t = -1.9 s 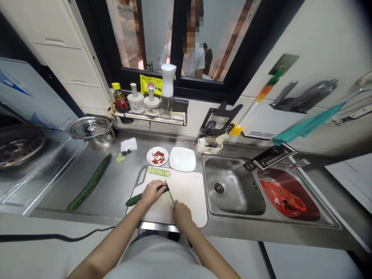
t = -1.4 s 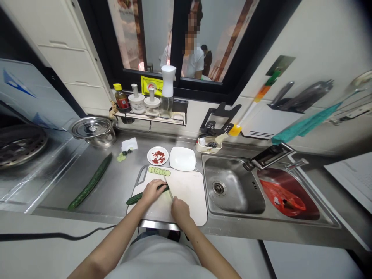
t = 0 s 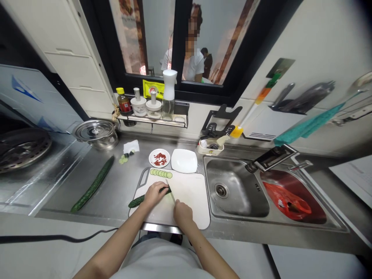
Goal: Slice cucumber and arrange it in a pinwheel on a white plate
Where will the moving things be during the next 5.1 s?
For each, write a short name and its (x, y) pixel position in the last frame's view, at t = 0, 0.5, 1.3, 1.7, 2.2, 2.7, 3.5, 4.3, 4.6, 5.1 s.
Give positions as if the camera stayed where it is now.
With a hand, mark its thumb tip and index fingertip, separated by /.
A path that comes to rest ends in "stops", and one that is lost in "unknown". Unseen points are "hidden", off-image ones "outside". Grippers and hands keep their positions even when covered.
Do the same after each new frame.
kitchen knife with black handle: (173, 197) (176, 205) (174, 200) (179, 209) (185, 203) (185, 204) (186, 203) (191, 208) (191, 207) (188, 199)
shorter cut cucumber: (148, 197) (148, 197) (147, 200) (149, 197) (150, 196) (156, 192) stops
round cucumber slice: hidden hidden hidden hidden hidden (170, 194) (166, 188) (172, 175) stops
left hand: (167, 188)/(169, 188) (167, 188)/(169, 188) (167, 189)/(169, 188) (167, 188)/(168, 188) (164, 184)/(166, 183) (173, 196)/(173, 193) (164, 184)/(168, 182) (170, 173)/(173, 171) (170, 173)/(173, 173) (161, 185)/(160, 180)
right hand: (179, 206)/(177, 206) (182, 215)/(180, 214) (180, 208)/(178, 207) (185, 218)/(183, 217) (191, 210)/(188, 205) (191, 209)/(187, 199) (195, 210)/(191, 201) (201, 216)/(197, 208) (201, 215)/(196, 207) (196, 206)/(192, 202)

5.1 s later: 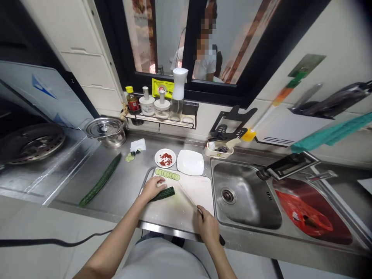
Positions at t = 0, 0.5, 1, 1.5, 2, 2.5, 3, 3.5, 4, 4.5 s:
kitchen knife with black handle: (192, 203) (195, 200) (195, 201) (195, 202) (196, 201) (195, 201) (190, 202) (183, 208) (182, 207) (180, 204)
shorter cut cucumber: (159, 196) (148, 190) (138, 181) (139, 181) (137, 185) stops
round cucumber slice: (177, 177) (177, 177) (177, 177) (177, 177) (177, 177) (178, 178) (170, 188) stops
left hand: (165, 186)/(165, 181) (152, 192)/(152, 184) (142, 180)/(138, 175) (144, 181)/(138, 175) (166, 182)/(165, 176) (176, 178)/(177, 177) (168, 187)/(169, 186) (165, 188)/(166, 186) stops
right hand: (201, 211)/(197, 206) (199, 209)/(197, 208) (199, 211)/(198, 210) (199, 211)/(197, 210) (200, 210)/(199, 209) (199, 210)/(198, 210) (195, 209)/(195, 211) (189, 214)/(189, 216) (189, 215)/(188, 215) (189, 214)/(186, 212)

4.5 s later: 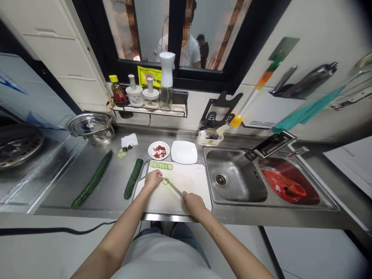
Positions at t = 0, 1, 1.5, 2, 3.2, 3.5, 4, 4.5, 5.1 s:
kitchen knife with black handle: (178, 191) (177, 192) (178, 191) (187, 193) stops
round cucumber slice: (166, 181) (166, 181) (166, 181) (166, 181) (156, 174) (154, 172) stops
round cucumber slice: (170, 167) (170, 167) (170, 167) (170, 167) (170, 167) (170, 167) (170, 167) (170, 166) (169, 176)
left hand: (162, 178)/(161, 176) (162, 178)/(161, 176) (162, 178)/(161, 176) (164, 180)/(164, 179) (153, 174)/(155, 173) (150, 171)/(152, 170) (150, 171)/(153, 170) (169, 168)/(169, 164) (166, 175)/(167, 173)
right hand: (187, 199)/(185, 198) (188, 199)/(185, 199) (188, 199)/(184, 198) (193, 201)/(192, 201) stops

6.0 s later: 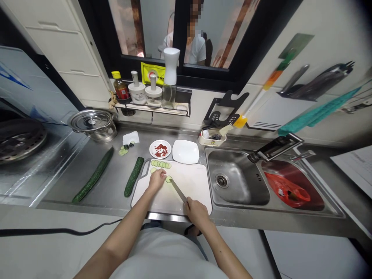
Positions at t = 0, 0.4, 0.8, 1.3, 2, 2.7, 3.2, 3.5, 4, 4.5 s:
kitchen knife with black handle: (181, 195) (181, 195) (180, 195) (179, 192) (180, 194) (179, 193) (179, 191) (180, 191) (186, 189) (190, 187)
right hand: (187, 203)/(187, 204) (187, 203)/(186, 203) (187, 203)/(186, 203) (186, 200)/(184, 200) (187, 202)/(185, 201) (188, 202)/(185, 200) (189, 199)/(185, 197) (190, 198)/(186, 197) (192, 196)/(191, 196) (195, 197)/(194, 196)

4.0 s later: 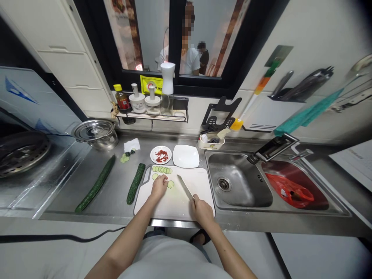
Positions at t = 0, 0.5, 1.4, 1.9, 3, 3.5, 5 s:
round cucumber slice: (171, 184) (171, 184) (165, 182) (155, 178) (155, 179) hidden (154, 179)
round cucumber slice: (170, 171) (170, 171) (170, 171) (170, 171) (170, 171) (169, 170) (173, 183)
left hand: (166, 181)/(167, 179) (168, 183)/(168, 182) (163, 181)/(164, 180) (152, 178)/(153, 176) (153, 178)/(154, 177) (168, 172)/(167, 168) (170, 182)/(175, 184)

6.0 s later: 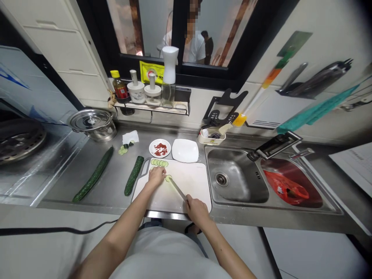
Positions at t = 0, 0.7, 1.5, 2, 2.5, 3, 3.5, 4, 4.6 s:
kitchen knife with black handle: (181, 193) (180, 192) (180, 191) (180, 191) (178, 189) (180, 188) (180, 189) (181, 190) (189, 186)
right hand: (188, 202)/(187, 201) (189, 200)/(186, 198) (189, 200)/(185, 197) (188, 200)/(185, 197) (188, 198)/(184, 195) (189, 195)/(186, 193) (190, 195)/(186, 194) (190, 196)/(187, 194) (193, 195)/(192, 195)

